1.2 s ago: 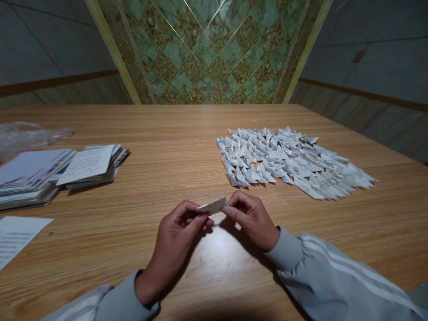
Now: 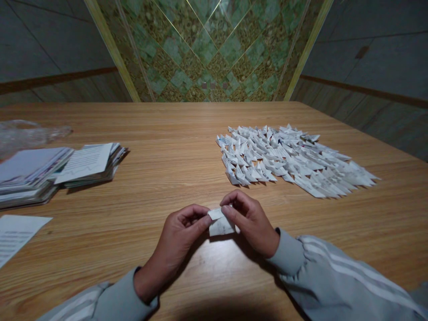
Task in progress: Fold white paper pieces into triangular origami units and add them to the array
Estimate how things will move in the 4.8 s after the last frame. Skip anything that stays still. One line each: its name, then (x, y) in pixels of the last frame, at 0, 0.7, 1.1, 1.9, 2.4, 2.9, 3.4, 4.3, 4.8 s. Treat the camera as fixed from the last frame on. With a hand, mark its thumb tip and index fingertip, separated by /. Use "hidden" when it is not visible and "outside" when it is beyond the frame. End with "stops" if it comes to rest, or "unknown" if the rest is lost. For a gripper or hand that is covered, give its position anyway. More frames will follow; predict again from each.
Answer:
left hand: (215, 218)/(213, 220) (214, 221)/(208, 223) (214, 220)/(211, 226) (212, 214)/(212, 218) (210, 230)/(219, 227) (212, 231)/(211, 233) (207, 228)/(207, 231) (205, 220)/(203, 226) (205, 218)/(205, 221)
right hand: (221, 209)/(221, 211) (215, 219)/(215, 221) (215, 217)/(219, 216) (218, 212)/(220, 221) (219, 215)/(212, 211) (222, 223)/(223, 224) (222, 227)/(222, 225) (221, 212)/(225, 215) (220, 213)/(226, 214)

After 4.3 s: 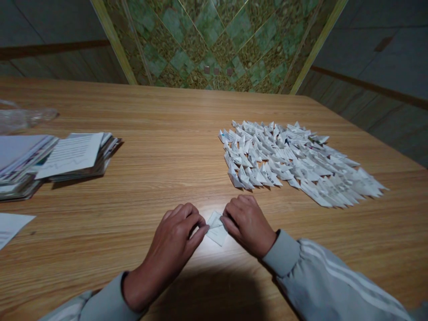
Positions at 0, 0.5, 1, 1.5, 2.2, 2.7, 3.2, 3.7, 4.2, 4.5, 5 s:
folded white paper origami boat: (215, 228) (214, 228) (219, 227) (219, 227) (219, 216) (221, 226) (226, 215) (214, 236) (216, 231) (216, 226) (217, 223)
left hand: (205, 226)/(202, 231) (205, 223)/(204, 226) (214, 230)/(218, 224) (210, 237)/(216, 230) (211, 224)/(213, 229) (217, 223)/(218, 228) (219, 222)/(216, 219) (210, 221)/(208, 220) (210, 228)/(213, 227) (208, 232)/(206, 238) (207, 226)/(205, 231)
right hand: (222, 217)/(226, 219) (220, 217)/(226, 218) (224, 217)/(229, 214) (219, 224)/(216, 221) (219, 235)/(219, 219) (224, 224)/(225, 232) (225, 221)/(226, 226) (224, 229)/(217, 225) (220, 227)/(221, 230) (220, 232)/(220, 231) (225, 222)/(230, 225)

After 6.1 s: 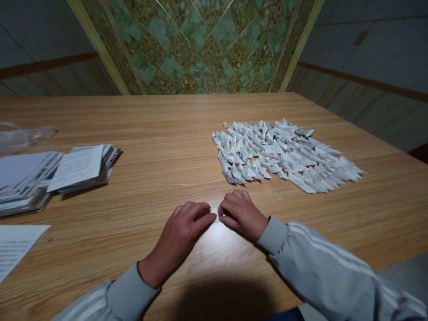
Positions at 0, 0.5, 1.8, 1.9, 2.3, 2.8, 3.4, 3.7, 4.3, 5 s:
left hand: (209, 222)/(213, 219) (210, 218)/(212, 222) (208, 218)/(208, 226) (209, 220)/(209, 225) (216, 224)/(218, 223) (213, 223)/(213, 218) (212, 221)/(212, 222) (211, 221)/(211, 212) (205, 217)/(209, 219) (214, 218)/(213, 210)
right hand: (220, 217)/(220, 216) (214, 224)/(219, 216) (216, 220)/(222, 224) (216, 222)/(222, 226) (221, 217)/(216, 217) (214, 229)/(211, 219) (217, 222)/(210, 212) (217, 223)/(203, 208) (222, 218)/(211, 213) (219, 216)/(220, 212)

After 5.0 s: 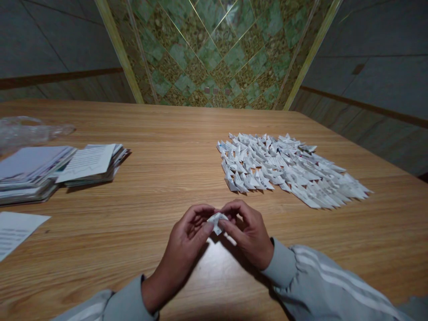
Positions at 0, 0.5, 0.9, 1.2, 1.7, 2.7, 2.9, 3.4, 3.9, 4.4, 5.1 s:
folded white paper origami boat: (217, 223) (214, 227) (218, 234) (218, 230) (216, 235) (217, 226) (215, 230) (222, 224) (215, 226) (216, 230) (212, 237)
left hand: (214, 222)/(214, 214) (217, 230)/(220, 236) (216, 226)/(217, 234) (220, 229)/(219, 232) (217, 226)/(217, 236) (217, 225)/(216, 230) (213, 225)/(214, 232) (219, 228)/(217, 230) (212, 226)/(212, 230) (212, 228)/(212, 237) (212, 229)/(213, 238)
right hand: (220, 221)/(221, 217) (217, 225)/(221, 230) (218, 222)/(222, 229) (221, 219)/(225, 226) (215, 226)/(223, 230) (221, 220)/(225, 223) (216, 226)/(221, 227) (225, 213)/(229, 220) (215, 225)/(219, 229) (212, 229)/(217, 231) (213, 230)/(218, 236)

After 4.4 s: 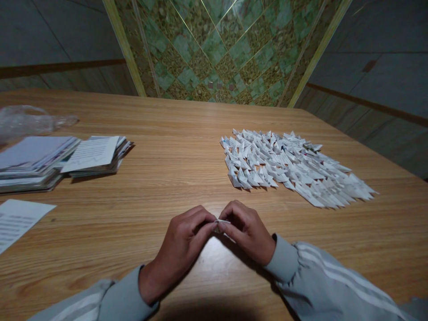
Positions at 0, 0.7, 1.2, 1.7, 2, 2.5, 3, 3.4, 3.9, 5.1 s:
folded white paper origami boat: (220, 225) (216, 232) (216, 207) (222, 215) (222, 213) (219, 218) (222, 216) (221, 213) (271, 186) (305, 195)
left hand: (215, 223)/(216, 232) (216, 223)/(216, 232) (198, 199)/(196, 202) (204, 207)/(201, 210) (205, 207)/(200, 208) (215, 215)/(202, 205) (217, 215)/(209, 204) (213, 211)/(206, 206) (208, 204)/(204, 199) (208, 207)/(209, 204)
right hand: (216, 224)/(221, 226) (218, 224)/(222, 230) (237, 204)/(235, 207) (220, 222)/(225, 223) (222, 216)/(227, 217) (219, 217)/(223, 207) (220, 217)/(225, 207) (227, 209)/(227, 205) (283, 190)/(279, 186) (309, 198)/(309, 199)

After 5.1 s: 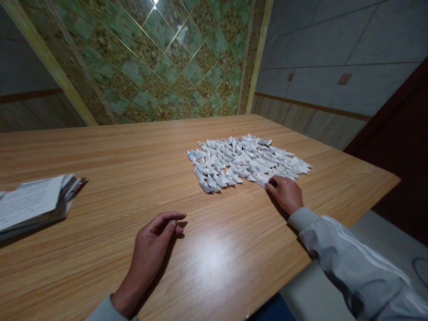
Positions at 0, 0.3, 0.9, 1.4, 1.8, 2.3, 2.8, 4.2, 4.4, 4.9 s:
white printed paper sheet: (28, 202) (28, 202) (28, 202) (28, 202) (28, 202) (20, 198) (16, 198) (1, 212) (8, 211) (28, 216)
left hand: (179, 219)/(182, 217) (179, 220)/(182, 217) (175, 219)/(181, 216) (60, 209)/(60, 199) (39, 215)/(39, 212) (29, 215)/(38, 216) (21, 221)/(32, 222) (11, 220)/(14, 218) (6, 223)/(18, 220) (1, 239)/(34, 237)
right hand: (268, 184)/(269, 185) (269, 182)/(271, 183) (206, 208)/(208, 214) (182, 234)/(182, 242) stops

